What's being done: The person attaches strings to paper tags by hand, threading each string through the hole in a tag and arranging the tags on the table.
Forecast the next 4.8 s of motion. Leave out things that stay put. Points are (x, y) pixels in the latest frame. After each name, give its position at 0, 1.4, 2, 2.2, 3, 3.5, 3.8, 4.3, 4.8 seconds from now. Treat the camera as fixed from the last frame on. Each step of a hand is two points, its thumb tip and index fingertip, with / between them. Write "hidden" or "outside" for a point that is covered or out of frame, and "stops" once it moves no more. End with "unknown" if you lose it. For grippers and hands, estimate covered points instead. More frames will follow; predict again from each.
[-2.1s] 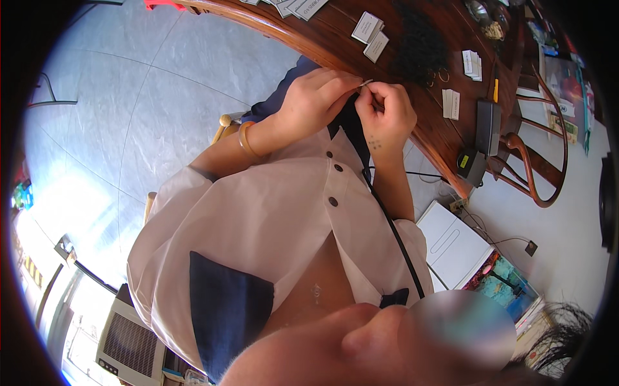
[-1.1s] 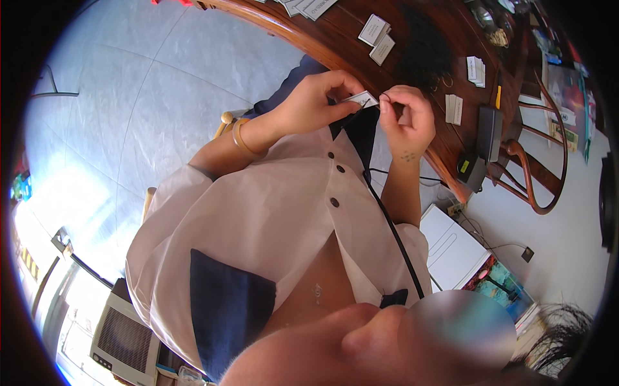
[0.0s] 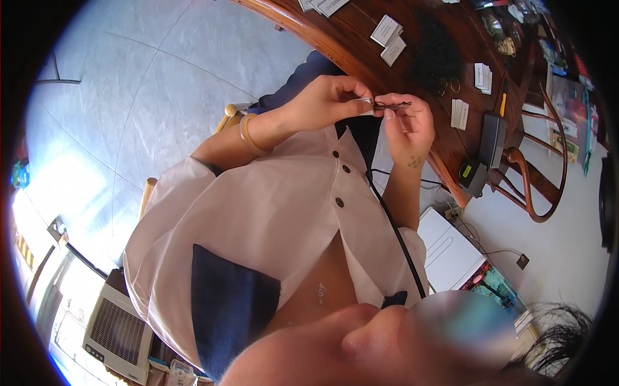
white paper tag: (363, 104) (368, 109) (363, 114) (367, 114) (363, 118) (361, 121) (363, 120) (367, 118) (370, 117)
thin black string: (388, 104) (402, 112) (395, 114) (400, 121) (385, 120) (375, 119) (366, 103) hidden hidden
right hand: (383, 110)/(396, 98) (395, 105)/(395, 104) (389, 113)/(387, 112) (392, 119)/(391, 116) (360, 129)/(362, 123) (378, 121)/(389, 116) (363, 115)/(368, 114) (367, 121)/(384, 115) (383, 110)/(388, 105)

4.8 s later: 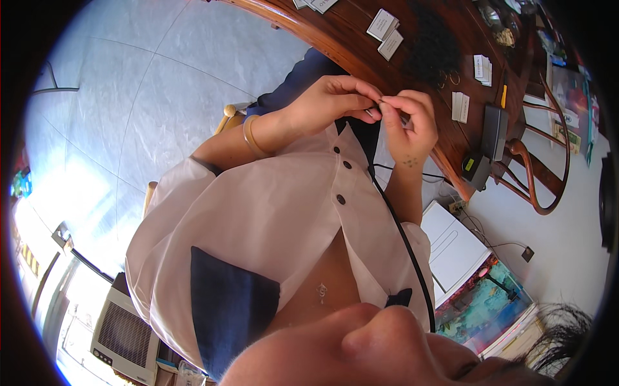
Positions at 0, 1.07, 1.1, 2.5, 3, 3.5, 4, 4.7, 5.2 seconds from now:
white paper tag: (369, 112) hidden hidden (350, 87) (334, 1) (331, 6) stops
printed paper tag: (391, 44) (391, 44) (391, 44) (391, 44) (389, 43) (362, 86) (360, 95) (361, 86) (361, 88)
small white paper tag: (460, 107) (460, 107) (460, 107) (460, 107) (460, 107) (460, 107) (459, 105) (411, 108) (363, 90)
left hand: (367, 99)/(379, 100) (366, 106)/(373, 107) (366, 106)/(372, 107) (350, 92)/(353, 82) (348, 24)/(350, 10) (363, 75)/(378, 79) (359, 87)/(368, 95) (356, 78)/(372, 80) (358, 81)/(371, 84)
right hand: (382, 105)/(387, 99) (393, 112)/(399, 103) (390, 113)/(396, 102) (383, 93)/(381, 84) (380, 56)/(404, 30) (352, 105)/(375, 69) (462, 107)/(472, 109) (413, 117)/(415, 110) (360, 109)/(383, 89)

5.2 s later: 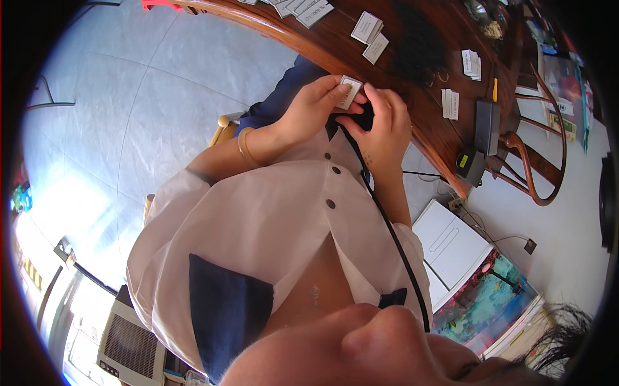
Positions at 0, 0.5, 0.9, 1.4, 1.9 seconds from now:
printed paper tag: (348, 93) (347, 92) (356, 105) (360, 103) (356, 86)
small white paper tag: (350, 95) (349, 93) (357, 106) (361, 104) (354, 88)
left hand: (345, 85)/(359, 87) (347, 85)/(358, 93) (359, 110)/(369, 111) (342, 109)/(362, 111) (348, 99)/(359, 95)
right hand: (349, 113)/(370, 92) (350, 107)/(362, 79) (368, 106)/(373, 102) (412, 98)/(415, 95) (424, 79)/(425, 74)

